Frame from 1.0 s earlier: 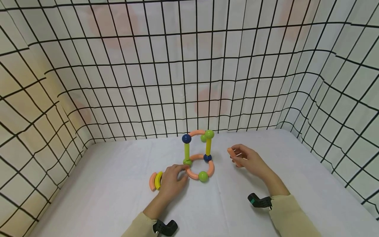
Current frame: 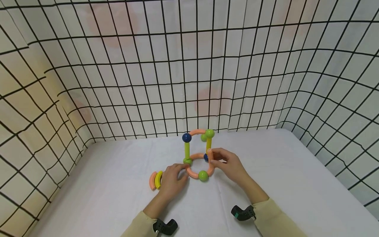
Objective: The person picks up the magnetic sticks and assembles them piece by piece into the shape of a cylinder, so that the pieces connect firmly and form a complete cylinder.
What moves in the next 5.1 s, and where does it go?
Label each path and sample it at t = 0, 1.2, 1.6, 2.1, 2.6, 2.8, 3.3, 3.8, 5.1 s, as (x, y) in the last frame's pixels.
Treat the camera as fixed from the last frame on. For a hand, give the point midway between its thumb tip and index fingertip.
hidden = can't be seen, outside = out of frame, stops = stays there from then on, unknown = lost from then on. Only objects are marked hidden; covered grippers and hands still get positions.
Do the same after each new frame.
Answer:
pink straight magnetic stick: (211, 159) (203, 163) stops
right hand: (211, 156) (204, 162) (204, 162) (205, 162) (207, 161) (211, 160) (217, 155) (216, 142) (208, 139)

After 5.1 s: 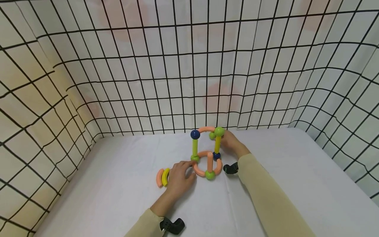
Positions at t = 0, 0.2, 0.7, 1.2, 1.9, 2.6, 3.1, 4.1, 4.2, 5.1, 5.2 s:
green magnetic ball: (213, 136) (214, 139) (224, 135) (230, 139) (223, 145) (211, 149) stops
right hand: (216, 137) (215, 137) (225, 134) (231, 136) (223, 143) (212, 148) (212, 149) (219, 145) (222, 145) (220, 153) (219, 153)

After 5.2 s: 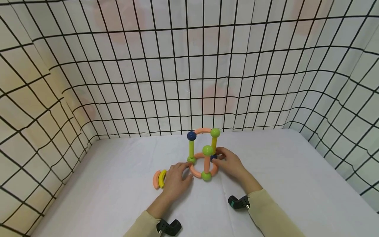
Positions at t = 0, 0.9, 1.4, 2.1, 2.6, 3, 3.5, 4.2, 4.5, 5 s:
pink curved magnetic stick: (155, 179) (155, 179) (155, 179) (155, 179) (156, 179) (153, 177) (152, 176) (161, 161) (168, 159) (180, 151)
left hand: (195, 168) (196, 167) (183, 160) (161, 167) (162, 174) (161, 172) (159, 173) (167, 157) (172, 153) (181, 147)

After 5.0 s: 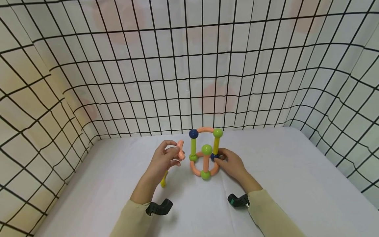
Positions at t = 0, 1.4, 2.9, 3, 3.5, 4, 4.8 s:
pink curved magnetic stick: (180, 150) (192, 145) stops
left hand: (182, 146) (193, 141) (193, 141) (193, 141) (194, 142) (193, 142) (190, 153)
right hand: (217, 155) (218, 155) (208, 149) (208, 149) (206, 151) (209, 148) (225, 147)

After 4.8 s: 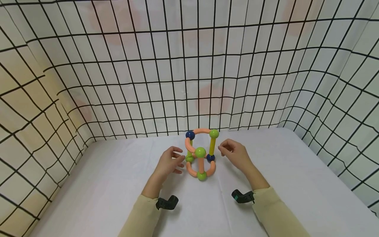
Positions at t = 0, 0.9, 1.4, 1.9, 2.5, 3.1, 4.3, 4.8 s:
pink straight magnetic stick: (201, 165) (201, 165) (201, 165) (198, 164) (192, 162) (189, 158) (186, 152) (186, 151)
green magnetic ball: (200, 153) (200, 153) (200, 153) (197, 151) (191, 150) (189, 146) (185, 139) (185, 139)
pink curved magnetic stick: (189, 147) (189, 147) (189, 147) (187, 144) (185, 140) (187, 134) (192, 130) (192, 130)
left hand: (186, 154) (191, 163) (194, 165) (194, 163) (191, 159) (189, 157) (185, 155) (182, 154)
right hand: (221, 148) (214, 155) (214, 156) (215, 156) (213, 159) (213, 159) (211, 163) (211, 164)

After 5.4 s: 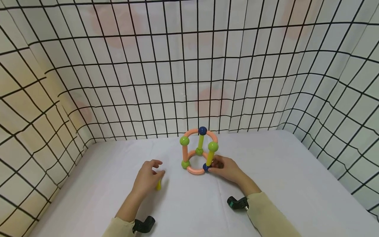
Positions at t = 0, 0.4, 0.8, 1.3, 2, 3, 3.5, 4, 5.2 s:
yellow curved magnetic stick: (159, 184) (159, 181) (159, 181) (160, 176) (176, 167) (194, 152) (195, 150) stops
left hand: (167, 167) (164, 175) (162, 178) (165, 174) (180, 163) (198, 149) (198, 146) stops
right hand: (211, 165) (211, 166) (211, 166) (212, 166) (211, 166) (211, 165) (211, 166) (211, 165) (208, 158)

